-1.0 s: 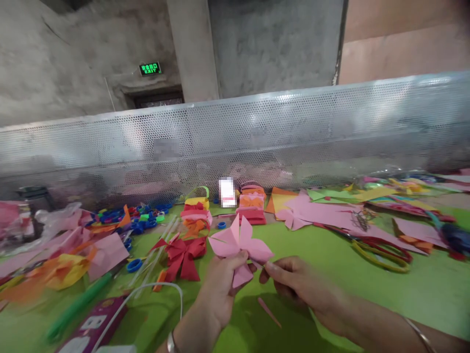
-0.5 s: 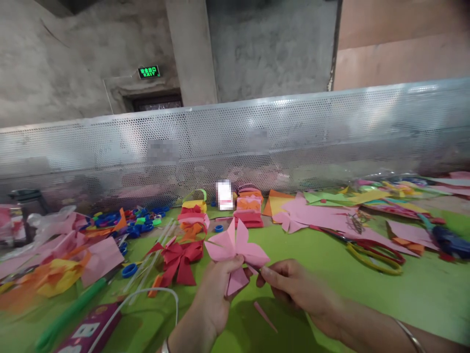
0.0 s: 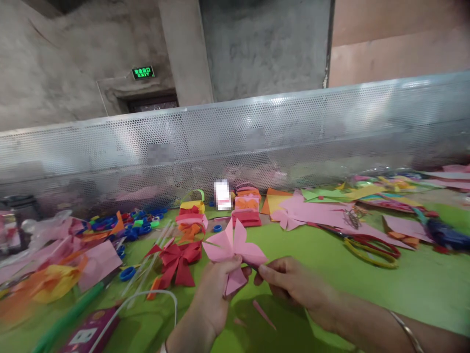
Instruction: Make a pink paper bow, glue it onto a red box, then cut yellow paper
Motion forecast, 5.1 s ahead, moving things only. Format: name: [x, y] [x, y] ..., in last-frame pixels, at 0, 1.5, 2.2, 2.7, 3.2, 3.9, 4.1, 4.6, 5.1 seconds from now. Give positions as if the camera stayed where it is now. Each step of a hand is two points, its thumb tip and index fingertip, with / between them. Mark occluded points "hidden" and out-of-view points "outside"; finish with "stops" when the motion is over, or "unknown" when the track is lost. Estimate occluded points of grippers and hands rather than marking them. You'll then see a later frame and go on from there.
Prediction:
pink paper bow: [234, 252] [226, 243] [230, 246] [230, 247] [230, 246] [229, 243] [230, 244] [230, 243] [234, 244]
left hand: [245, 258]/[244, 254] [245, 256]/[239, 250] [251, 260]/[243, 255] [252, 262]/[244, 259] [252, 262]/[245, 252] [253, 260]/[242, 255] [252, 260]/[242, 253] [253, 261]/[243, 247] [256, 263]/[247, 246]
right hand: [253, 265]/[256, 286] [255, 265]/[256, 282] [256, 265]/[270, 292] [254, 264]/[272, 291] [253, 266]/[267, 291] [256, 265]/[255, 282] stops

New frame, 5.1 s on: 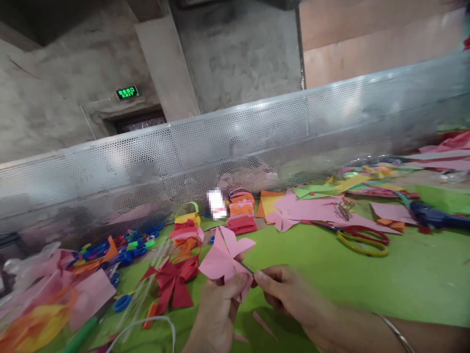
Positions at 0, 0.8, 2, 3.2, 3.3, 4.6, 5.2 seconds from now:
pink paper bow: [228, 257] [218, 256] [247, 250] [224, 264] [232, 269] [247, 260] [223, 256]
small thread snips: [253, 274] [265, 230] [304, 253] [304, 253] [284, 252] [271, 254] [260, 277]
left hand: [251, 274]/[241, 257] [240, 270]/[230, 265] unknown
right hand: [248, 273]/[257, 293] [264, 241]/[276, 253] [267, 260]/[268, 255] [280, 241]/[280, 239] [288, 245]/[287, 241] [261, 270]/[269, 278] [258, 265]/[256, 267]

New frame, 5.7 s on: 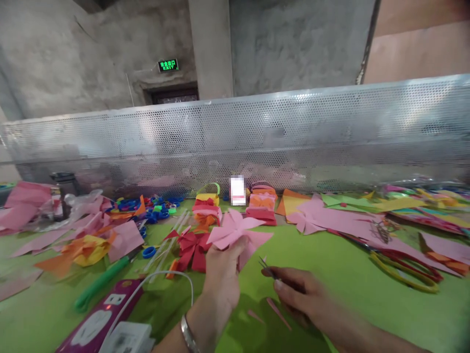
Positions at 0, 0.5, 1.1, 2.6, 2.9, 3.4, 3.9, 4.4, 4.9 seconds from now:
pink paper bow: [238, 234] [243, 238] [248, 242] [251, 243] [252, 244] [254, 244] [256, 245] [258, 246] [260, 247]
small thread snips: [275, 277] [282, 266] [283, 265] [283, 265] [284, 266] [287, 264] [288, 264] [294, 266] [295, 265]
left hand: [249, 237]/[239, 233] [255, 242]/[249, 239] [261, 247]/[254, 240] [263, 249]/[257, 240] [265, 250]/[259, 241] [265, 252]/[261, 243] [266, 255]/[262, 244] [274, 255]/[266, 247] [277, 257]/[267, 248]
right hand: [269, 279]/[262, 279] [271, 268]/[269, 285] [271, 267]/[271, 286] [272, 268]/[274, 288] [272, 267]/[278, 288] [272, 267]/[275, 285] [273, 267]/[280, 287] [272, 267]/[279, 283] [273, 269]/[278, 283]

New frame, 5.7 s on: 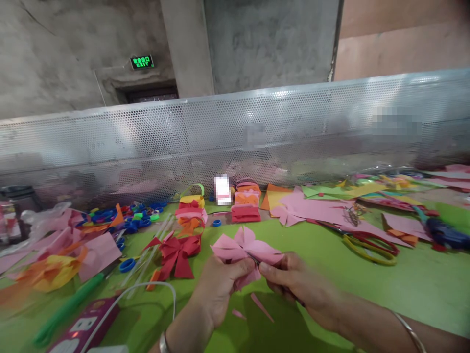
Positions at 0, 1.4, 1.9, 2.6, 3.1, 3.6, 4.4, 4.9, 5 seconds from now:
pink paper bow: [245, 253] [241, 250] [226, 241] [234, 243] [235, 242] [235, 241] [237, 240] [240, 242] [241, 243]
small thread snips: [264, 267] [275, 254] [262, 259] stops
left hand: [263, 261]/[255, 253] [255, 254]/[250, 249] [244, 251]/[236, 247] [252, 255]/[248, 249] [253, 256]/[249, 250] [252, 257]/[249, 251] [255, 259]/[250, 257] [258, 265]/[253, 258] [258, 265]/[254, 259]
right hand: [253, 266]/[268, 283] [256, 264]/[262, 272] [254, 264]/[255, 272] [254, 263]/[262, 282] [255, 263]/[262, 283] [254, 262]/[260, 281] [254, 264]/[269, 284] [253, 263]/[262, 283] [253, 263]/[264, 284]

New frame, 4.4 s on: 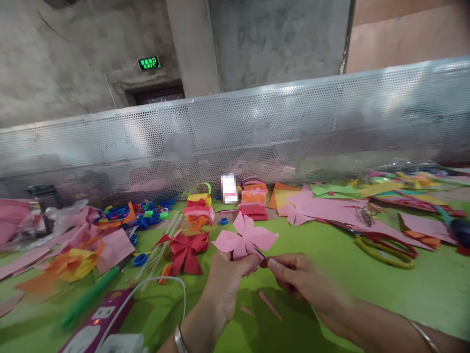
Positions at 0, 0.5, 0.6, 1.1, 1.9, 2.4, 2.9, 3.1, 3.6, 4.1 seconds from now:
pink paper bow: [245, 238] [248, 240] [249, 241] [251, 244] [251, 245] [253, 245] [255, 247] [255, 248] [256, 249] [238, 242]
small thread snips: [268, 260] [267, 260] [268, 260] [267, 264] [270, 261] [269, 261] [269, 261] [269, 261] [268, 260] [278, 263]
left hand: [263, 257]/[258, 255] [266, 263]/[261, 257] [266, 263]/[262, 257] [268, 266]/[265, 255] [257, 249]/[260, 257] [258, 252]/[261, 255] [259, 254]/[264, 255] [258, 254]/[263, 258] [260, 256]/[264, 255] [244, 250]/[246, 252]
right hand: [262, 262]/[277, 282] [261, 261]/[270, 281] [261, 261]/[272, 282] [261, 265]/[273, 282] [261, 262]/[277, 281] [261, 260]/[277, 281] [261, 260]/[276, 280] [261, 261]/[280, 283] [261, 260]/[278, 282] [273, 284]/[270, 278]

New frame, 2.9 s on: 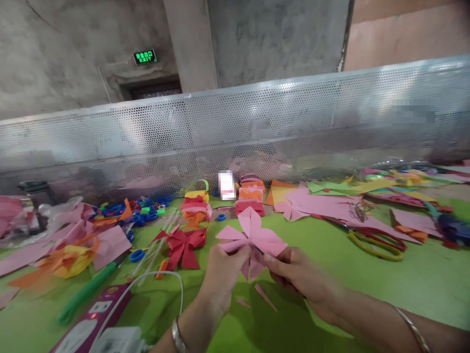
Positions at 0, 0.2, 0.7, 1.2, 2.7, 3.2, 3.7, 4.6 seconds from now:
pink paper bow: [251, 241] [251, 242] [252, 243] [234, 237] [254, 258] [253, 259] [253, 262] hidden
small thread snips: [264, 255] [264, 255] [264, 254] [273, 257] stops
left hand: [254, 248]/[259, 250] [254, 248]/[259, 253] [256, 250]/[260, 249] [240, 245]/[242, 247] [254, 262]/[261, 265] [258, 261]/[262, 263] [256, 265]/[259, 269] unknown
right hand: [257, 254]/[271, 273] [257, 255]/[275, 276] [257, 254]/[273, 275] [269, 277]/[265, 271] [273, 260]/[276, 265] [274, 261]/[275, 267] stops

